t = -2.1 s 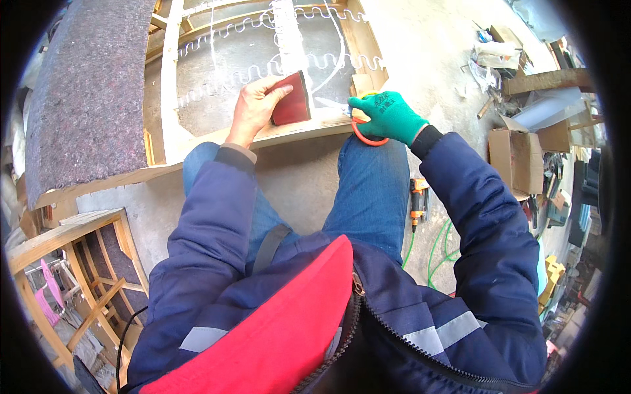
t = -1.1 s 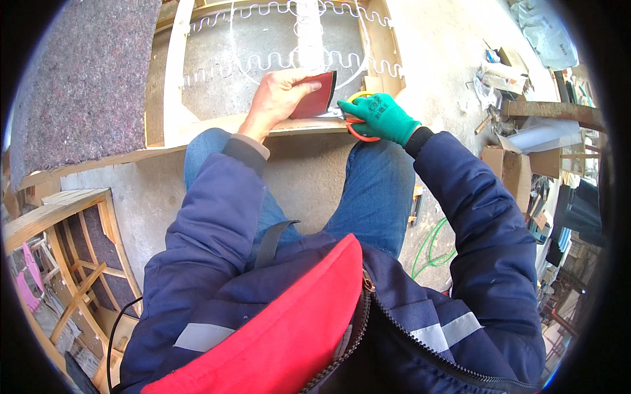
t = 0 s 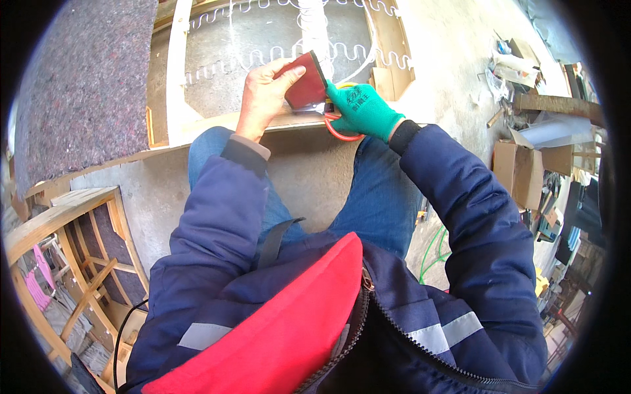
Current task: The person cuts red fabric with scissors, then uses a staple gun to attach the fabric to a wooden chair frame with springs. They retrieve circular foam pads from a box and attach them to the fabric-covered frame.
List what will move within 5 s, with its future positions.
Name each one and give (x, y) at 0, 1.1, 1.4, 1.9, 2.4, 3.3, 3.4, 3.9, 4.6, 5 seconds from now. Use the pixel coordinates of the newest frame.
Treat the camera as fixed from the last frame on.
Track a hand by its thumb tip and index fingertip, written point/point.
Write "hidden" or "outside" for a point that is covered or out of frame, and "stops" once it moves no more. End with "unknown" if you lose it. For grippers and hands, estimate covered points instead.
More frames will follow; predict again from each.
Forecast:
scissors with yellow and orange handles: (332, 109) (353, 52) (325, 61) (352, 88) (357, 113) (328, 141) (317, 163) (296, 304) (482, 13) outside
short piece of red webbing: (304, 81) (250, 50) (303, 76) (341, 94) (366, 102) (337, 104) (328, 143) (317, 286) outside outside
orange pneumatic staple gun: (422, 212) (422, 212) (422, 212) (422, 212) (419, 190) (537, 187) (533, 211) (508, 263) (562, 110) outside
left hand: (303, 70)/(304, 63) (243, 66)/(252, 42) (300, 84)/(306, 83) (339, 79)/(340, 99) (367, 107)/(353, 109) (342, 128)/(327, 138) (333, 149)/(316, 162) (329, 332)/(330, 312) (490, 1)/(483, 4) outside
right hand: (330, 118)/(327, 92) (348, 58)/(354, 39) (326, 83)/(331, 44) (340, 125)/(356, 86) (411, 200)/(418, 202) (535, 199)/(527, 200) (538, 217)/(531, 222) (525, 271)/(519, 268) (572, 107)/(568, 106) outside

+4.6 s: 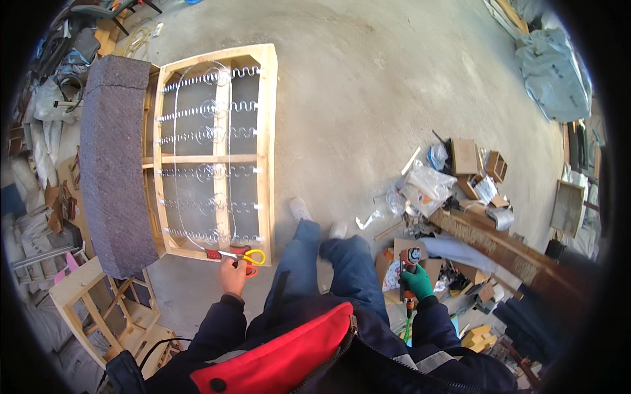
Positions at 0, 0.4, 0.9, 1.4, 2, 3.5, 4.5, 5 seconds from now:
scissors with yellow and orange handles: (245, 259) (239, 195) (249, 77) (244, 35) (232, 44) stops
short piece of red webbing: (240, 252) (247, 201) (240, 80) (234, 59) (230, 41) (212, 77) (215, 69) (212, 66)
orange pneumatic staple gun: (409, 264) (420, 122) outside (224, 3) (240, 10) (234, 30) (203, 37) (203, 51)
left hand: (241, 261)/(239, 260) (232, 193)/(234, 202) (243, 77)/(246, 82) (240, 36)/(242, 39) (231, 41)/(232, 41) (210, 78)/(209, 81) (215, 68)/(215, 74) (212, 66)/(213, 70)
right hand: (401, 274)/(403, 270) (417, 133)/(420, 134) outside (240, 4)/(237, 3) (254, 11)/(254, 10) (245, 30)/(240, 30) (212, 40)/(214, 42) (213, 55)/(214, 55)

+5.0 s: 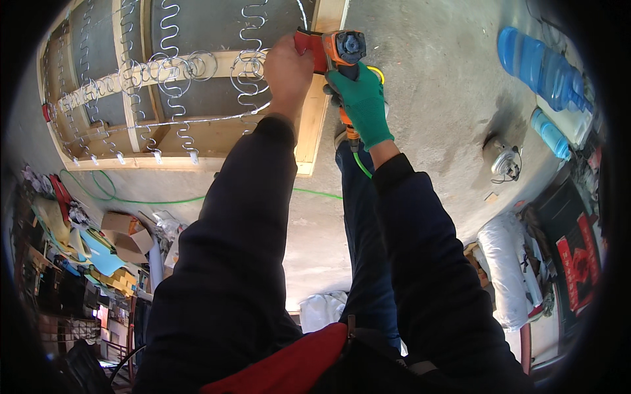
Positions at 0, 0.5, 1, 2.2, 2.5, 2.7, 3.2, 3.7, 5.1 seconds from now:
short piece of red webbing: (311, 48) (313, 47) (310, 50) (324, 65) (320, 62) (322, 60) (319, 51) (330, 47) (330, 47)
orange pneumatic staple gun: (345, 57) (340, 71) (338, 84) (343, 129) (308, 93) (308, 89) (314, 76) (327, 69) (404, 105)
left hand: (310, 50)/(301, 48) (312, 52)/(298, 51) (300, 52)/(284, 54) (327, 60)/(320, 65) (332, 56)/(319, 61) (331, 57)/(318, 60) (333, 55)/(321, 59) (299, 57)/(291, 59) (308, 57)/(293, 61)
right hand: (326, 73)/(329, 70) (326, 91)/(329, 91) (325, 107)/(326, 104) (348, 146)/(352, 131) (315, 109)/(321, 97) (316, 105)/(322, 100) (321, 93)/(326, 90) (328, 90)/(333, 83) (378, 97)/(390, 85)

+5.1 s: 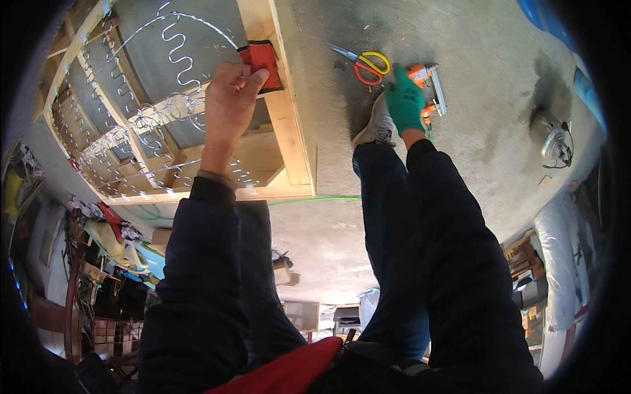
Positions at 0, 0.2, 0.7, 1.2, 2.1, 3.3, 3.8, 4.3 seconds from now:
scissors with yellow and orange handles: (365, 64) (363, 62) (359, 88) (316, 147) (287, 122) (344, 98) (313, 111) (299, 132)
left hand: (263, 73)/(250, 83) (260, 74)/(250, 84) (274, 73)/(268, 78) (283, 72)/(275, 77) (280, 72)/(274, 78) (200, 256)/(199, 256) (273, 305)/(276, 301) (251, 307)/(257, 305)
right hand: (391, 85)/(402, 67) (369, 78)/(372, 59) (368, 93)/(379, 73) (321, 144)/(328, 115) (284, 127)/(307, 101) (340, 103)/(360, 83) (314, 111)/(329, 102) (318, 196)/(334, 178)

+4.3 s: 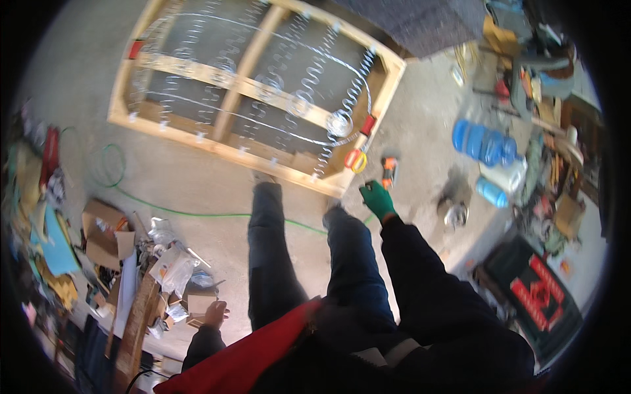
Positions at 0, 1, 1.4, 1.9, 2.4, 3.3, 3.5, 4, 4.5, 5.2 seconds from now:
roll of red and black webbing: (49, 153) (49, 153) (49, 153) (49, 153) (49, 153) (49, 153) (49, 153) (49, 153) (49, 153) (55, 184)
left hand: (225, 303)/(226, 305) (318, 338)/(319, 334) (303, 327)/(302, 323) (223, 339)/(224, 334) (228, 334)/(231, 332) (73, 260)/(76, 257) (85, 254)/(87, 253) (59, 238)/(62, 238) (55, 197)/(57, 200) (49, 192)/(53, 193)
right hand: (361, 188)/(367, 184) (363, 245)/(361, 234) (344, 266)/(343, 253) (351, 267)/(348, 261) (169, 178)/(177, 175) (70, 108)/(75, 105) (56, 111)/(60, 109) (24, 158)/(26, 156) (53, 179)/(55, 173) (49, 181)/(55, 173)

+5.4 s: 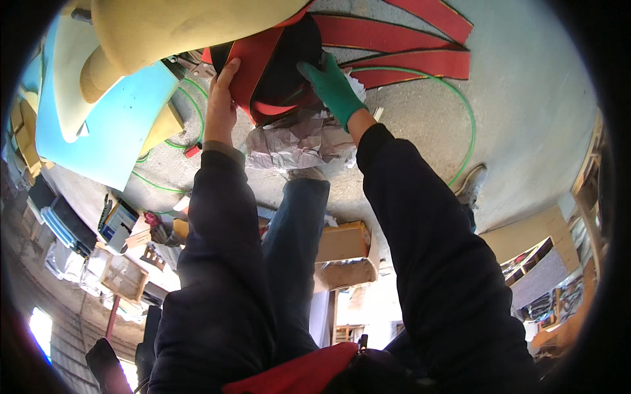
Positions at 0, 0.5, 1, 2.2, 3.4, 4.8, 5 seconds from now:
roll of red and black webbing: (268, 67) (294, 165) (517, 337) (521, 311) (526, 239) (519, 191) (525, 210)
left hand: (238, 63)/(237, 63) (235, 186)/(197, 164) (482, 383)/(525, 358) (525, 310)/(536, 297) (529, 235)/(530, 223) (537, 186)/(536, 191) (551, 202)/(551, 200)
right hand: (300, 71)/(307, 61) (389, 121)/(361, 124) (509, 263)/(505, 253) (464, 326)/(465, 320) (508, 252)/(511, 241) (495, 250)/(490, 254) (500, 244)/(494, 239)

